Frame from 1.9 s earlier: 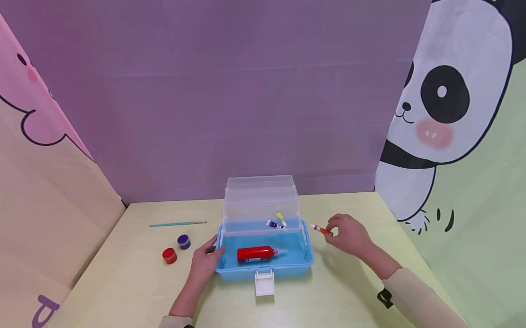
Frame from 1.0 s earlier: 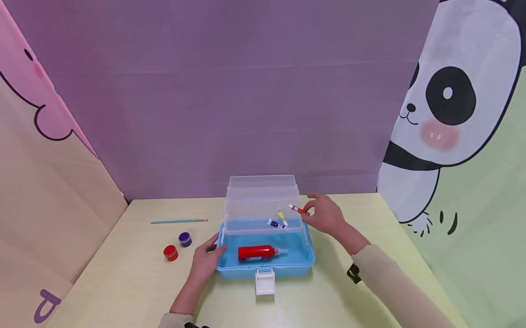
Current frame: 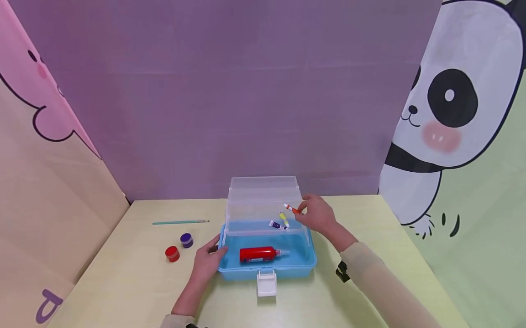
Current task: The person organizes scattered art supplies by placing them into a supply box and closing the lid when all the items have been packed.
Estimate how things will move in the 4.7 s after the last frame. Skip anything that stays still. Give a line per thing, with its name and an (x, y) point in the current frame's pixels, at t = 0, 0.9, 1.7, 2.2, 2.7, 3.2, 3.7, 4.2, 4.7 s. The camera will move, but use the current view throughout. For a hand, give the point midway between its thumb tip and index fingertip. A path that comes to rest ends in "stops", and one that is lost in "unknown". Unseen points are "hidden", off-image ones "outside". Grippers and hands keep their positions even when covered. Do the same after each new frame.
left hand: (217, 238) (217, 238) (217, 237) (216, 238) (217, 237) (217, 238) (216, 239) (184, 238) (164, 244)
right hand: (290, 214) (295, 209) (301, 224) (298, 234) stops

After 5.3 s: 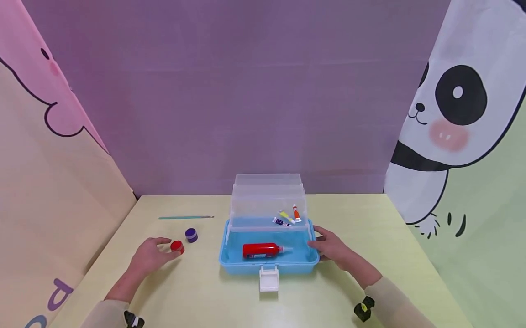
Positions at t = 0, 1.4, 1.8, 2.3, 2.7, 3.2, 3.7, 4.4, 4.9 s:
red paint jar: (178, 248) (175, 247) (168, 242) (174, 223) (189, 204) (211, 185) (230, 179) (243, 182) (243, 184)
left hand: (171, 245) (172, 247) (166, 241) (172, 223) (186, 204) (207, 186) (224, 179) (237, 182) (237, 184)

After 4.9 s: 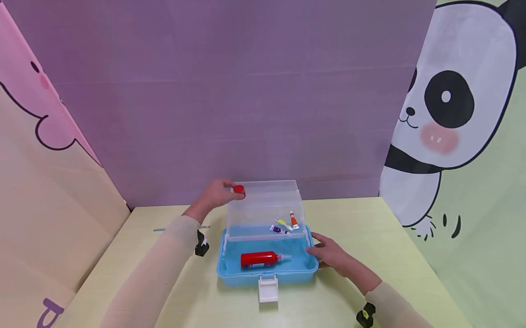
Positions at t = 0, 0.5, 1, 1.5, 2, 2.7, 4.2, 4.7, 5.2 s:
purple paint jar: (188, 246) (188, 246) (188, 246) (188, 246) (188, 246) (187, 246) (198, 215) (218, 199) (232, 192)
left hand: (233, 191) (228, 191) (209, 202) (192, 222) (184, 238) (184, 242) (195, 213) (213, 197) (228, 192)

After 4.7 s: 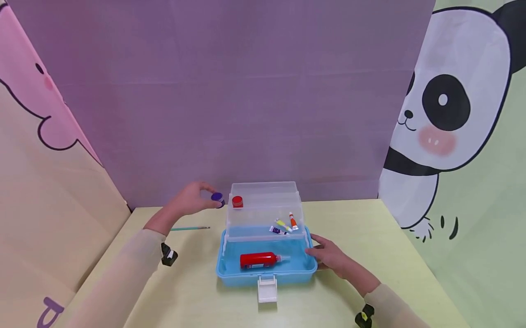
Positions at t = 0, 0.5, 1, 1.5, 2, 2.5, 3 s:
purple paint jar: (218, 200) (232, 193) (241, 191) (247, 192) (248, 193) (248, 201) (248, 201)
left hand: (213, 198) (227, 193) (236, 190) (243, 192) (244, 193) (239, 188) (210, 195)

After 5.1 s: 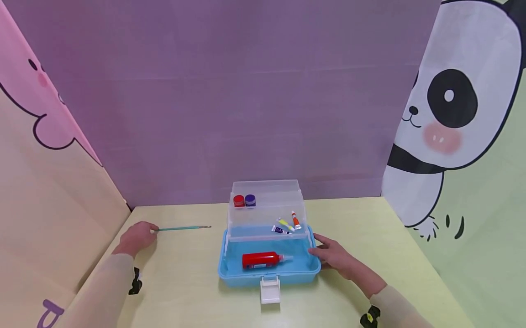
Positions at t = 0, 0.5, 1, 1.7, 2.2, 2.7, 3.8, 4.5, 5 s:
teal paintbrush: (182, 228) (183, 228) (182, 227) (178, 221) (185, 198) (203, 181) (255, 173) (264, 179) (267, 184)
left hand: (152, 231) (154, 232) (153, 236) (149, 229) (156, 205) (174, 188) (225, 175) (235, 179) (238, 183)

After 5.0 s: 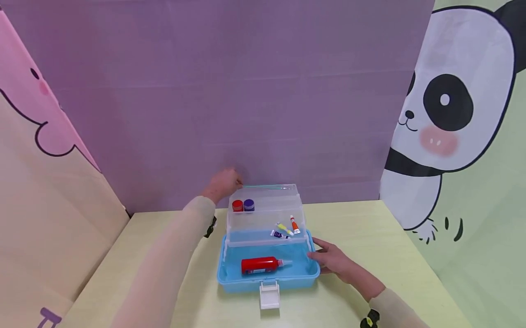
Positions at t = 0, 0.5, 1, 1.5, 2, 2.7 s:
left hand: (237, 186) (232, 180) (213, 187) (205, 204) (215, 215) (220, 211)
right hand: (300, 245) (300, 245) (300, 245) (299, 241) (305, 219) (292, 210)

